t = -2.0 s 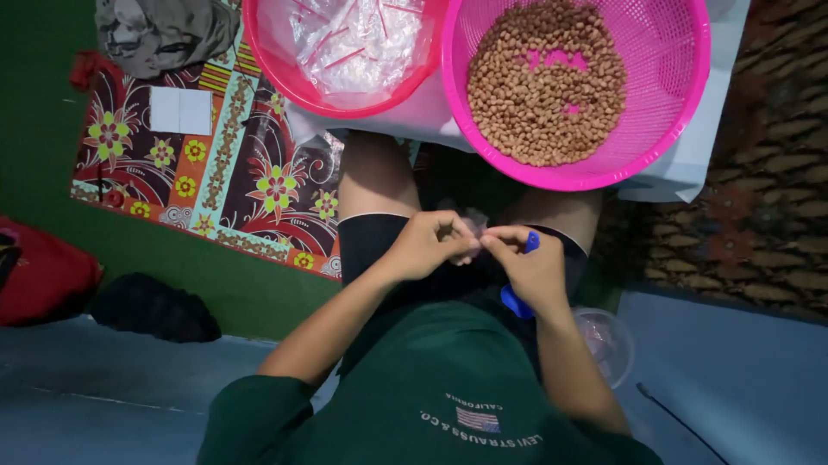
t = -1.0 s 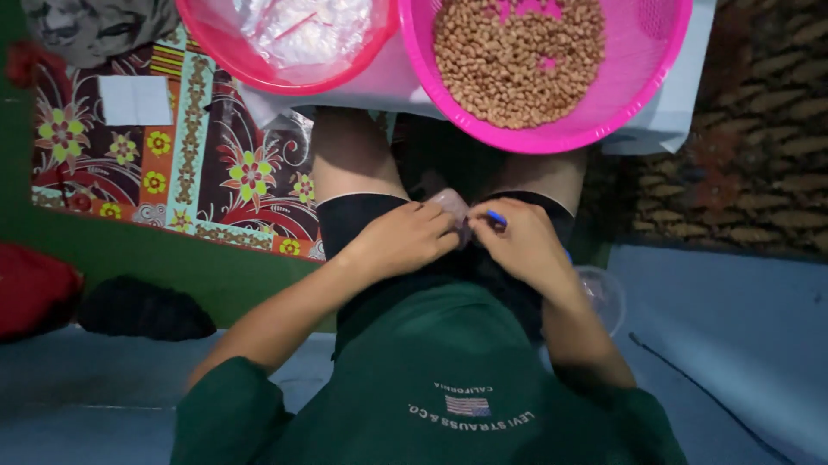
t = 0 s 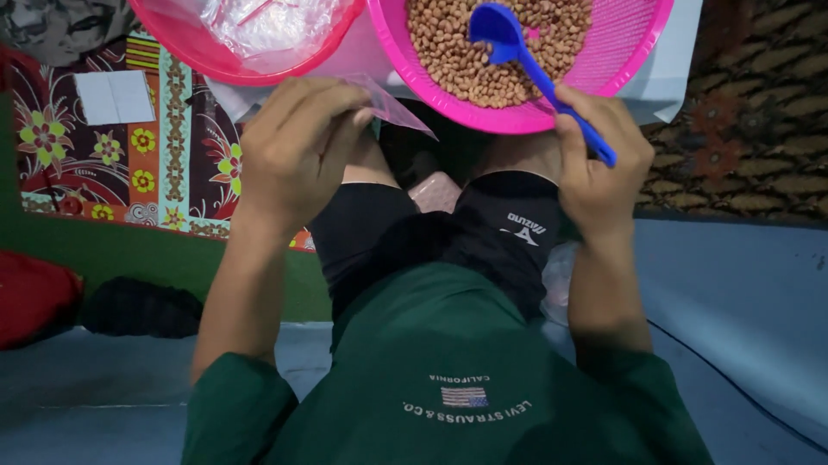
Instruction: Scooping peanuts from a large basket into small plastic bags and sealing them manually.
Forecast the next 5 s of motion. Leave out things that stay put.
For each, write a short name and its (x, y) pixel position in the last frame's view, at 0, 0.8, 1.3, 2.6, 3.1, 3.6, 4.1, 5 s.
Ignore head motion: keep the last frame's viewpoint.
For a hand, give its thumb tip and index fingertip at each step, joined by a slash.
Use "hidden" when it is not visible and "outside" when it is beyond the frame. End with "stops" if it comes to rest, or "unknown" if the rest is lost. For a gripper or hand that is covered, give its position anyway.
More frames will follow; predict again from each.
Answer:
blue plastic scoop: (537, 75) (599, 61) (605, 63) (599, 134) (537, 228) (537, 220) (539, 211) (529, 195)
small clear zip bag: (392, 107) (446, 44) (451, 36) (453, 46) (473, 194) (464, 192) (467, 192) (467, 186)
left hand: (372, 110)/(366, 94) (432, 57)/(429, 41) (444, 45)/(444, 37) (448, 53)/(452, 40) (479, 216)/(464, 209) (454, 204)/(461, 189) (461, 209)/(458, 207) (447, 188)/(454, 177)
right hand: (557, 117)/(560, 89) (634, 106)/(632, 81) (641, 104)/(638, 81) (665, 266)/(648, 210) (485, 212)/(483, 203) (479, 204)/(478, 203) (472, 202)/(471, 207) (481, 195)/(492, 169)

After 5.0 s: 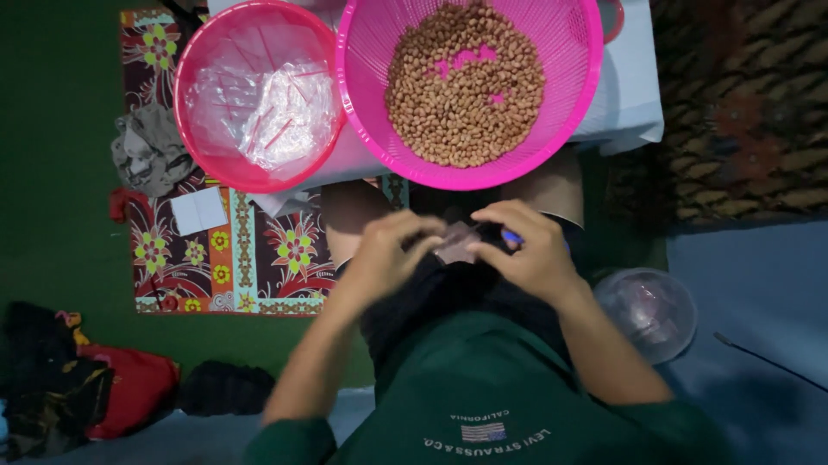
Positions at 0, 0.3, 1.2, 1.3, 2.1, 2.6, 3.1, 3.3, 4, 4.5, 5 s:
blue plastic scoop: (512, 238) (521, 239) (512, 254) (511, 257) (519, 258) (473, 279) (506, 253) (497, 249) (493, 252) stops
small clear zip bag: (455, 239) (376, 50) hidden hidden hidden hidden hidden hidden hidden hidden hidden
small clear zip bag: hidden hidden (316, 126) (314, 130) (281, 164) (427, 238) (443, 259) (442, 240) (440, 238) (434, 241) (442, 247)
left hand: (439, 243)/(442, 233) (342, 39)/(337, 23) (322, 136)/(311, 117) (302, 135)/(305, 132) (266, 133)/(250, 145) (423, 261)/(411, 259) (439, 264)/(442, 257) (436, 256)/(434, 250) (445, 262)/(442, 257) (448, 267)/(446, 262) (440, 258)/(438, 253)
right hand: (469, 245)/(474, 220) (488, 244)/(486, 229) (481, 262)/(479, 248) (482, 265)/(480, 249) (481, 267)/(479, 258) (452, 243)/(453, 234) (452, 256)/(450, 256) (453, 246)/(470, 242) (452, 258)/(453, 247) stops

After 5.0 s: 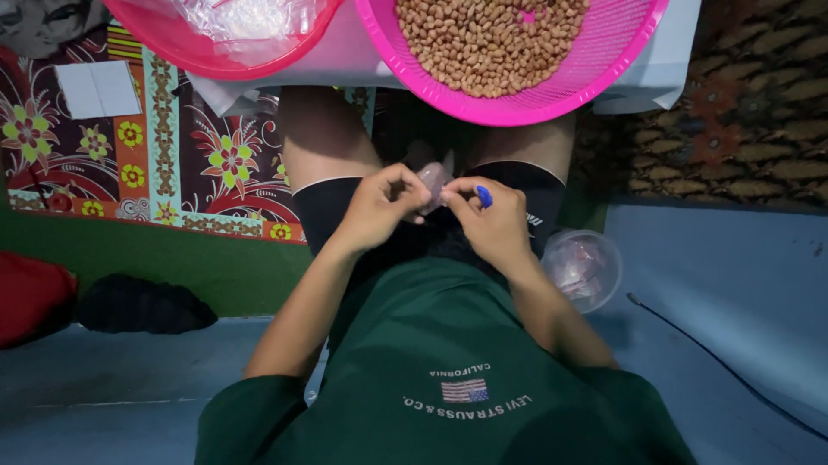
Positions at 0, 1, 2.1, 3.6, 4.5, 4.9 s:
blue plastic scoop: (484, 196) (617, 209) (556, 47) (596, 139) (534, 210) (539, 198)
small clear zip bag: (433, 185) (412, 171) (407, 28) (444, 24) (465, 192) (453, 189)
left hand: (428, 196)/(427, 191) (405, 189)/(404, 178) (402, 39)/(400, 23) (429, 45)/(429, 32) (462, 201)/(462, 198) (452, 194)/(455, 196)
right hand: (448, 197)/(447, 192) (716, 186)/(671, 184) (591, 92)/(593, 66) (674, 306)/(651, 252) (473, 205)/(475, 187) (469, 194)/(467, 197)

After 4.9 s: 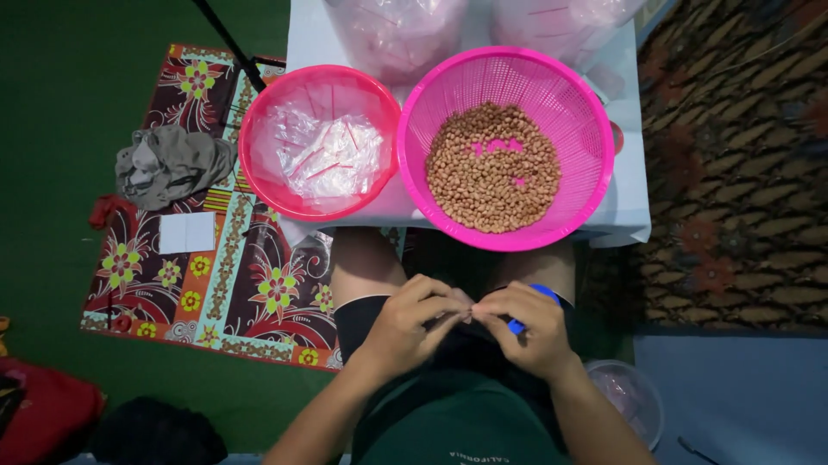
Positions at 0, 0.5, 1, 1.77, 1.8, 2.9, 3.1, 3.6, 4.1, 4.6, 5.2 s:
blue plastic scoop: (528, 314) (515, 320) (538, 309) (562, 317) (562, 316) (548, 317) (549, 318) (542, 318) (494, 311) (526, 297) (505, 314)
small clear zip bag: (463, 307) (454, 311) (469, 306) (453, 123) (443, 97) hidden hidden hidden hidden hidden hidden
small clear zip bag: hidden hidden hidden hidden hidden hidden (344, 147) (323, 134) (458, 302) (463, 299) (474, 293)
left hand: (462, 312)/(465, 313) (466, 322)/(466, 297) (462, 316)/(467, 310) (434, 110)/(437, 105) (426, 89)/(430, 85) (349, 159)/(352, 159) (372, 147)/(356, 144) (341, 127)/(323, 133) (454, 324)/(459, 290) (444, 297)/(445, 289) (464, 312)/(463, 303)
right hand: (475, 311)/(474, 314) (474, 307)/(475, 310) (478, 306)/(480, 312) (509, 323)/(505, 302) (508, 324)/(504, 302) (489, 326)/(481, 311) (488, 328)/(480, 313) (483, 321)/(481, 307) (455, 324)/(462, 298) (485, 298)/(486, 292) (459, 311)/(464, 301)

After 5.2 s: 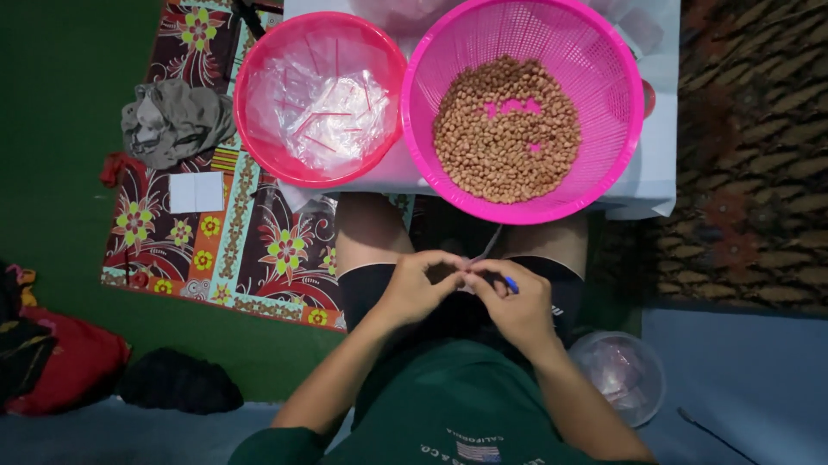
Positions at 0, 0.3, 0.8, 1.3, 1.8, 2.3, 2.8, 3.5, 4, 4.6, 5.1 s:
blue plastic scoop: (511, 285) (514, 286) (515, 285) (546, 309) (626, 267) (536, 176) (538, 187) (548, 192) (573, 187) (556, 188) (602, 248)
small clear zip bag: (480, 261) (455, 255) (475, 269) (464, 275) (426, 265) (422, 283) (428, 280) (429, 281) (428, 230) (463, 164) (466, 170)
left hand: (469, 280)/(468, 270) (471, 289)/(465, 280) (465, 279)/(462, 273) (457, 311)/(466, 289) (420, 273)/(420, 264) (416, 288)/(416, 285) (421, 284)/(419, 282) (420, 283)/(420, 282) (418, 243)/(415, 234) (462, 171)/(448, 140) (461, 180)/(457, 174)
right hand: (463, 280)/(468, 270) (464, 288)/(475, 278) (480, 282)/(482, 279) (488, 290)/(492, 293) (785, 299)/(693, 255) (559, 201)/(549, 187) (569, 204)/(555, 196) (586, 202)/(569, 195) (628, 204)/(610, 193) (601, 249)/(595, 221) (734, 374)/(684, 316)

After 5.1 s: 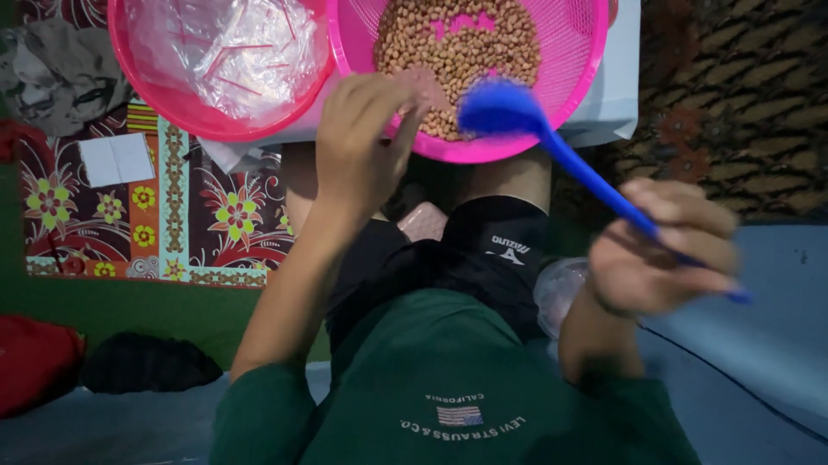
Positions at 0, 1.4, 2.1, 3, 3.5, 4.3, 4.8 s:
blue plastic scoop: (582, 171) (512, 232) (499, 234) (520, 222) (512, 215) (489, 215) (486, 216)
small clear zip bag: (424, 90) (445, 217) (439, 221) (441, 216) hidden hidden hidden
left hand: (419, 104)/(413, 96) (433, 215)/(434, 213) (436, 221)/(436, 220) (437, 220)/(432, 220) unknown
right hand: (721, 293)/(671, 237) (458, 225)/(461, 214) (449, 222)/(449, 217) (458, 222)/(460, 222) (471, 218)/(471, 201) (454, 220)/(448, 211) (456, 224)/(448, 214)

